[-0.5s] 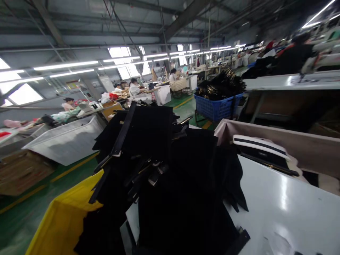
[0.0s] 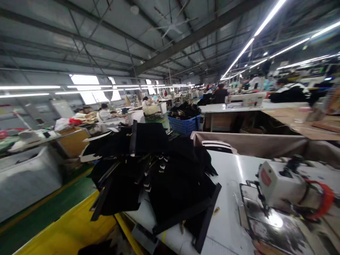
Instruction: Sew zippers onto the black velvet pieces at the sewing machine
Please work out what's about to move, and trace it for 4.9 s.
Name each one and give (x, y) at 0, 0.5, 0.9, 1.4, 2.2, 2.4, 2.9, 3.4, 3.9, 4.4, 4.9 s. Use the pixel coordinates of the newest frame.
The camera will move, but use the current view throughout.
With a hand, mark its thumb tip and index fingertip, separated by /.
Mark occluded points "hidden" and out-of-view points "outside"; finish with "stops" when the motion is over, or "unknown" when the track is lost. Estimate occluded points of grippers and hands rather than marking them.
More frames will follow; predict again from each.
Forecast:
small stack of black velvet pieces: (180, 156) (180, 156) (180, 156) (180, 156) (180, 156) (184, 159) (181, 157) (199, 133) (126, 111) (131, 126) (130, 131)
black velvet piece with zipper strip: (201, 212) (201, 212) (195, 203) (185, 207) (187, 216) stops

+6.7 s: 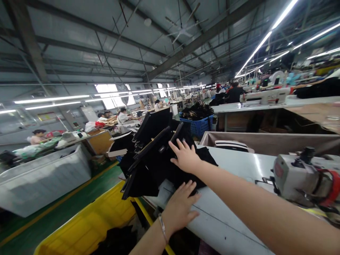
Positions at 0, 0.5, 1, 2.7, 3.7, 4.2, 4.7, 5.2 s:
black velvet piece with zipper strip: (178, 152) (182, 150) (182, 150) (182, 150) (182, 150) (183, 151) (213, 194) (268, 252)
left hand: (201, 214)/(203, 194) (188, 190)/(194, 184) outside/(262, 248) (302, 245)/(301, 226) (296, 234)/(297, 221) (183, 159)/(191, 155) (226, 156)/(218, 154) (280, 210)/(281, 210)
right hand: (172, 159)/(170, 141) outside outside unknown

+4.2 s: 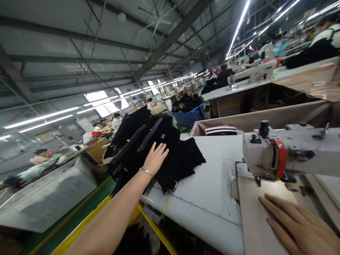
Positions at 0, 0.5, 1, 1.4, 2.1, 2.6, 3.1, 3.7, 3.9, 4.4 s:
black velvet piece with zipper strip: (161, 147) (171, 187) (238, 232) (246, 233) (249, 236) (248, 233) (248, 234) (245, 227) (243, 224) (245, 222)
beige panel: (281, 244) (286, 249) (307, 253) (307, 249) (307, 252) (303, 248) outside (311, 244) (313, 247) (301, 232)
left hand: (162, 155)/(171, 150) (184, 146)/(180, 145) (255, 188)/(256, 189) (254, 185)/(257, 186) (258, 197)/(263, 193) (258, 205)/(267, 196) (258, 201)/(266, 194) outside outside (267, 230)/(279, 218)

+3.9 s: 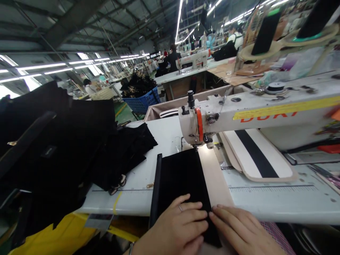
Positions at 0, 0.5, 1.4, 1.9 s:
black velvet piece with zipper strip: (181, 188) (183, 185) (179, 167) (177, 154)
beige panel: (215, 184) (212, 179) (210, 167) (208, 158)
left hand: (201, 234)/(211, 225) (198, 182)/(205, 169) (199, 201)/(206, 198) (196, 180)/(202, 179)
right hand: (219, 246)/(212, 213) (217, 215)/(208, 202) (219, 207)/(208, 193) (212, 189)/(203, 176)

